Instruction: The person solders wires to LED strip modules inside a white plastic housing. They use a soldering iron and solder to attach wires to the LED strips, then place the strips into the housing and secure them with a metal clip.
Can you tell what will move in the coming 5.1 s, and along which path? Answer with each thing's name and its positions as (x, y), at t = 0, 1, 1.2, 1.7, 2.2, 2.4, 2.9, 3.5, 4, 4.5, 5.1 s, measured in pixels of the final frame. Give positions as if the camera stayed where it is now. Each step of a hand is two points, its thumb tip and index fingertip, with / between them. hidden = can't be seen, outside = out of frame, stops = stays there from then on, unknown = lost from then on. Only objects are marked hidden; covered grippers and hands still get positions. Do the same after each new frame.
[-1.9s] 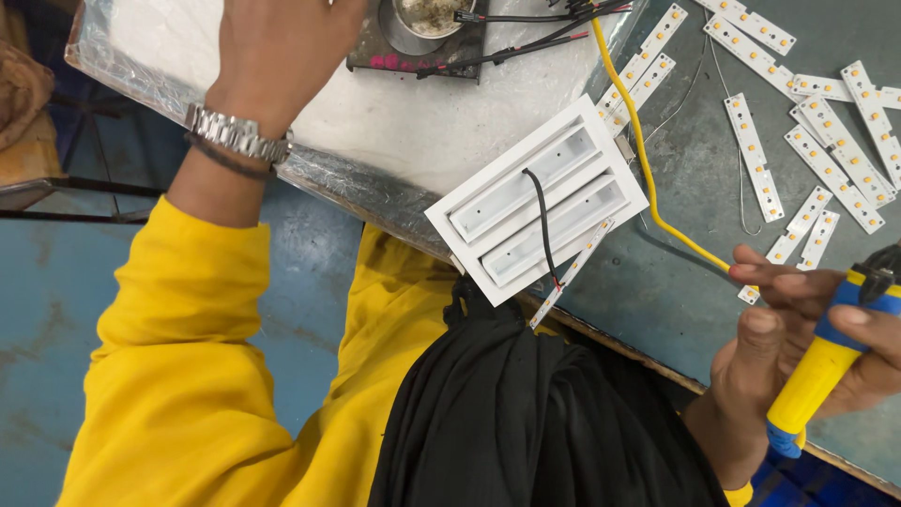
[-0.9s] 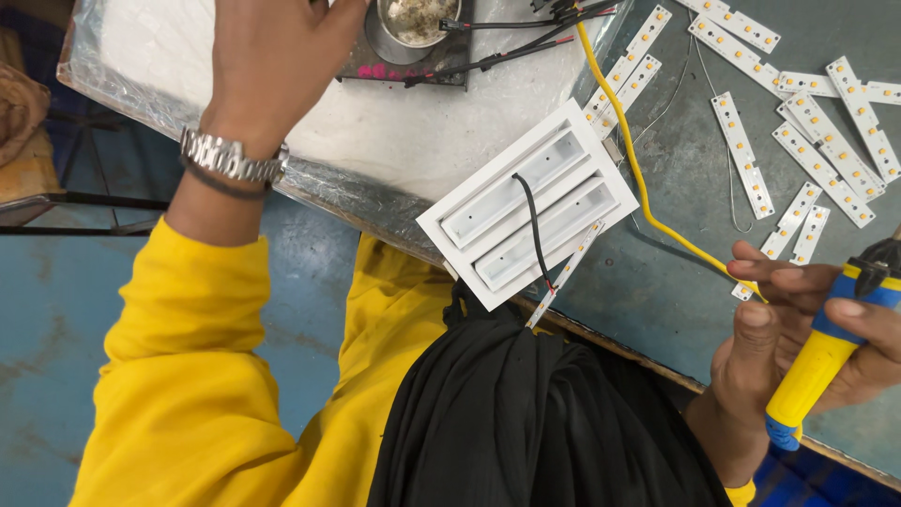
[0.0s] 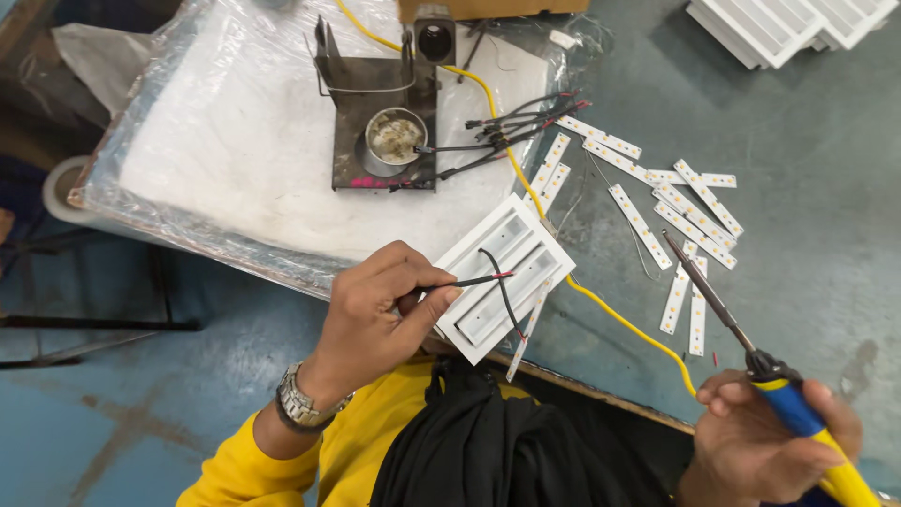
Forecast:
yellow and blue soldering iron: (781, 394) (758, 388) (759, 388) (763, 389) (761, 389) (763, 390) (762, 387) (763, 388) (758, 387) (756, 386) (751, 383)
short black wire with red tip: (458, 284) (578, 305) (580, 306) (583, 306) (581, 307) (583, 307) (581, 304) (579, 307) (576, 301) (571, 302) (578, 305)
left hand: (452, 290)/(447, 280) (578, 323)/(564, 318) (581, 323)/(567, 320) (584, 321)/(573, 320) (582, 321)/(570, 321) (583, 321)/(572, 321) (579, 319)/(568, 321) (577, 323)/(567, 324) (565, 310)/(566, 318) (560, 301)/(569, 320) (567, 302)/(575, 324)
right hand: (824, 457)/(799, 402) (815, 424)/(783, 378) (818, 423)/(784, 379) (819, 425)/(785, 380) (816, 424)/(784, 380) (817, 423)/(785, 379) (815, 420)/(783, 376) (816, 422)/(787, 379) (811, 421)/(782, 379) stops

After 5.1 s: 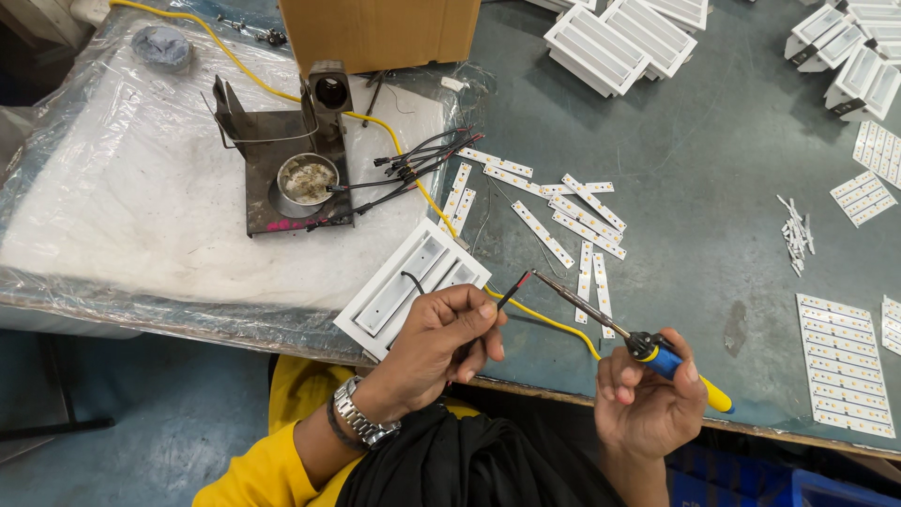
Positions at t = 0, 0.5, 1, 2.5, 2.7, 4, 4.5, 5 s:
yellow and blue soldering iron: (649, 351) (648, 351) (647, 349) (646, 348) (645, 348) (647, 341) (591, 375) (582, 367)
short black wire with red tip: (497, 307) (498, 306) hidden (497, 305) (496, 304) (477, 288) (482, 276) (487, 275)
right hand: (693, 371)/(665, 339) (691, 371)/(663, 339) (690, 368)/(661, 337) (687, 368)/(661, 337) (686, 368)/(660, 336) (688, 367)/(664, 334) (602, 410)/(606, 382) (585, 402)/(588, 372)

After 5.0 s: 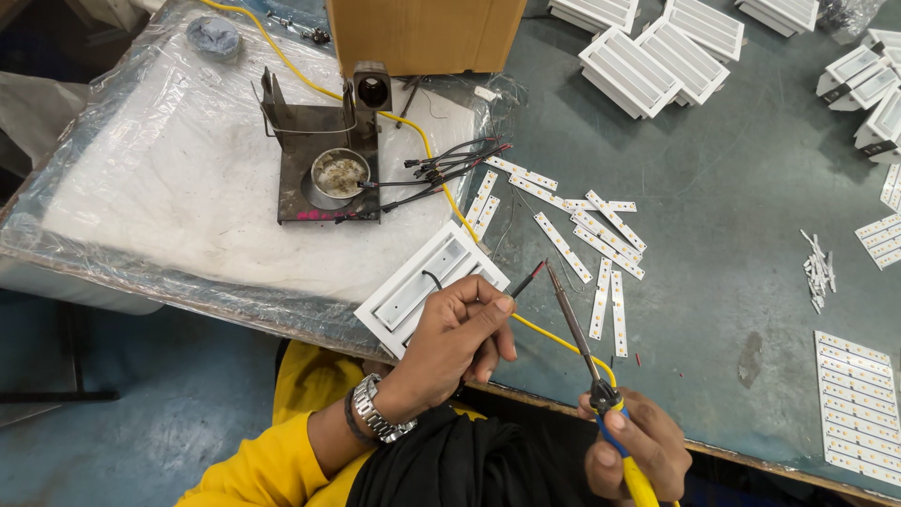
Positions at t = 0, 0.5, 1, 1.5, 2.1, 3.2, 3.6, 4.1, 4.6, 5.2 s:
yellow and blue soldering iron: (607, 404) (601, 407) (607, 408) (684, 366) (522, 143) (383, 149) (364, 147) (340, 118) stops
short black wire with red tip: (511, 296) (514, 305) (515, 307) (506, 307) (319, 339) (346, 274) (343, 166) (432, 362) (579, 391) (544, 378)
LED strip with attached black wire: (459, 380) (459, 380) (459, 380) (459, 380) (459, 380) (459, 380) (459, 380) (459, 380) (459, 380) (348, 338)
left hand: (503, 300)/(506, 318) (507, 314)/(508, 326) (511, 317)/(509, 329) (493, 322)/(496, 330) (322, 354)/(315, 349) (350, 287)/(349, 283) (348, 192)/(342, 165) (422, 372)/(414, 365) (451, 382)/(462, 305) (388, 315)/(380, 297)
right hand: (608, 444)/(613, 411) (598, 436)/(604, 414) (602, 438)/(609, 415) (705, 387)/(700, 345) (543, 135)/(533, 116) (376, 146)/(376, 99) (377, 155)/(371, 113) (431, 375)/(415, 353) (616, 380)/(598, 356) (568, 366)/(568, 342)

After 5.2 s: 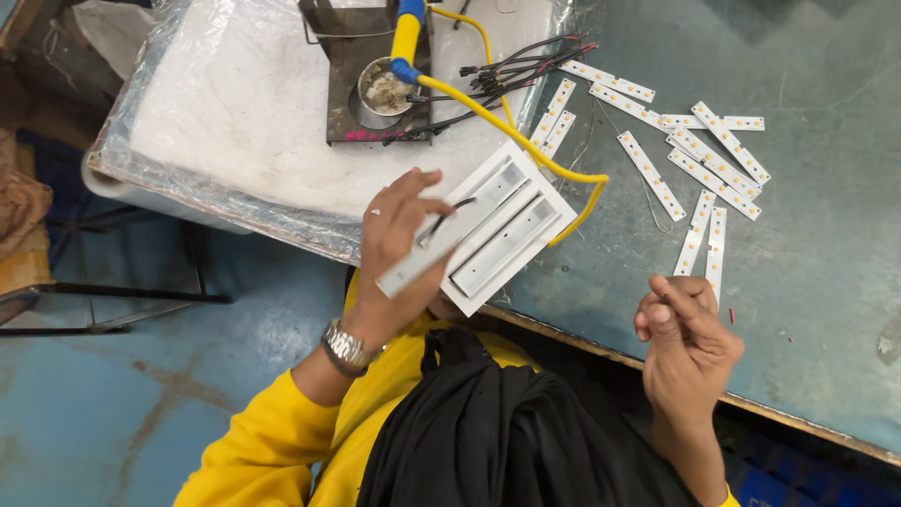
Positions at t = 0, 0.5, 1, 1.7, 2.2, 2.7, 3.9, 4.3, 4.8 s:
short black wire with red tip: (622, 315) (596, 304) (593, 309) (452, 289) (418, 260) (423, 249) (385, 302) (381, 312) (381, 324)
white plastic light housing: (493, 228) (504, 231) (464, 277) (412, 243) (399, 235) (391, 235) (337, 248) (314, 248) (321, 251)
LED strip with attached black wire: (422, 258) (456, 314) (407, 341) hidden hidden hidden hidden hidden hidden
left hand: (461, 239)/(454, 221) (485, 217)/(464, 211) (441, 261)/(458, 259) (431, 271)/(459, 272) (429, 280)/(453, 281) (430, 279)/(451, 278) (401, 262)/(443, 256) (390, 256)/(425, 252) (394, 249)/(418, 245)
right hand: (652, 306)/(656, 280) (594, 312)/(598, 297) (590, 312)/(596, 301) (474, 307)/(485, 302) (435, 287)/(444, 267) (436, 280)/(451, 265) (408, 337)/(403, 320) (411, 353)/(411, 330) (410, 367)/(412, 345)

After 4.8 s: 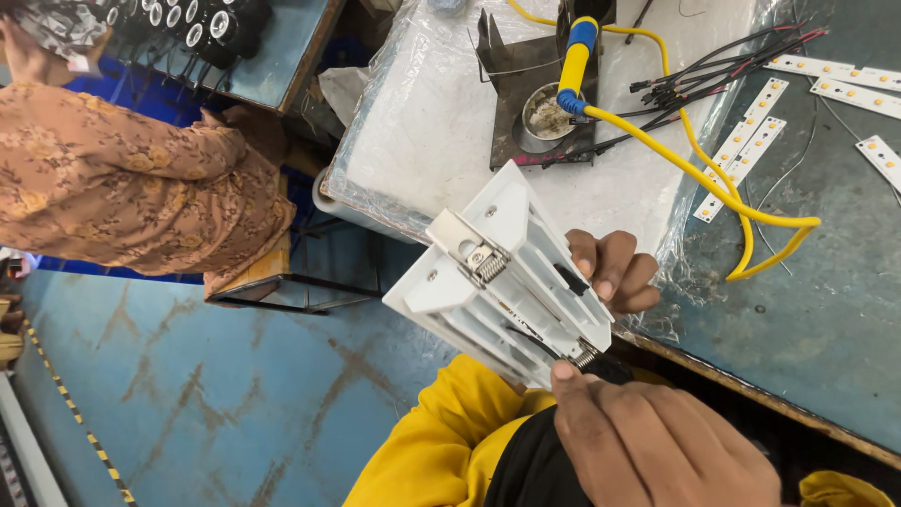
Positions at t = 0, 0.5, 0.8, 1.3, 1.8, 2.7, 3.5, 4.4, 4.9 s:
short black wire with red tip: (542, 348) (522, 357) (533, 363) (529, 350) (701, 261) (806, 162) (725, 224) (692, 274) (738, 243)
white plastic light housing: (503, 279) (481, 283) (478, 286) (490, 281) (681, 233) (796, 189) (737, 251) (672, 274) (650, 260)
LED strip with attached black wire: hidden hidden hidden hidden (524, 261) (552, 230) (570, 255) (573, 276) (562, 288)
left hand: (557, 274)/(583, 272) (541, 269)/(560, 273) (535, 275)/(557, 274) (545, 272)/(580, 273) (640, 211)/(657, 212) (723, 151)/(759, 153) (704, 199)/(687, 195) (663, 235)/(653, 228) (661, 247)/(652, 238)
right hand: (569, 395)/(573, 374) (564, 426)/(544, 380) (563, 414)/(551, 387) (577, 400)/(554, 362) (728, 286)/(744, 271) (855, 235)/(870, 197) outside (750, 279)/(789, 224) (734, 246)/(742, 234)

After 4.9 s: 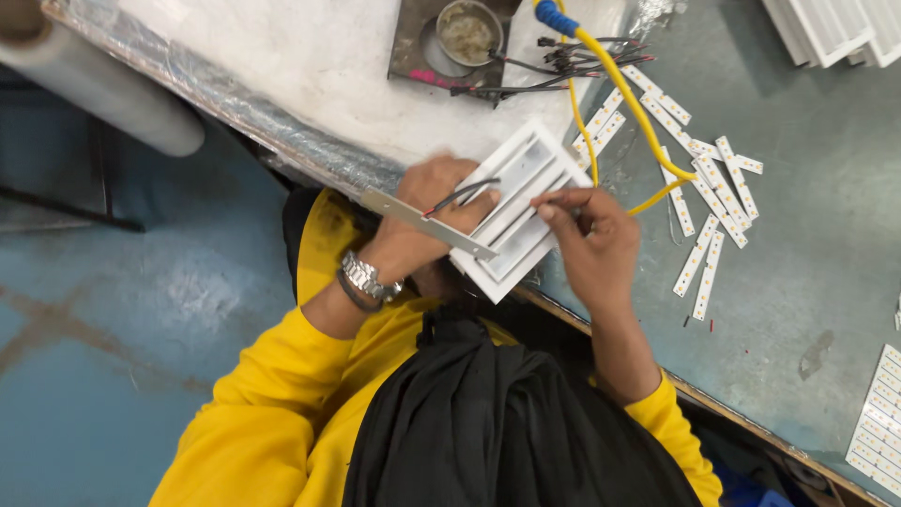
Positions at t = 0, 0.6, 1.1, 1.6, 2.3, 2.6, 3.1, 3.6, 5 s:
short black wire with red tip: (546, 207) (562, 166) (539, 176) (500, 217) (522, 218) (504, 220) (491, 207) (502, 209) (514, 209)
round metal flux tin: (469, 34) (465, 40) (432, 39) (436, 199) (440, 134) (563, 134) (576, 135) (599, 146) (588, 144)
LED strip with attached black wire: (429, 225) (440, 263) (440, 263) (440, 263) (440, 263) hidden hidden hidden hidden
left hand: (495, 201)/(485, 192) (461, 76)/(463, 61) (420, 87)/(423, 79) (425, 269)/(411, 243) (436, 220)/(404, 209) (506, 214)/(481, 207) (490, 197)/(470, 185) (507, 206)/(480, 190) (517, 199)/(487, 181)
right hand: (543, 209)/(550, 200) (558, 180)/(565, 168) (539, 188)/(548, 176) (503, 224)/(508, 209) (517, 225)/(518, 213) (507, 226)/(512, 217) (493, 218)/(498, 210) (499, 217)/(505, 213) (523, 218)/(522, 212)

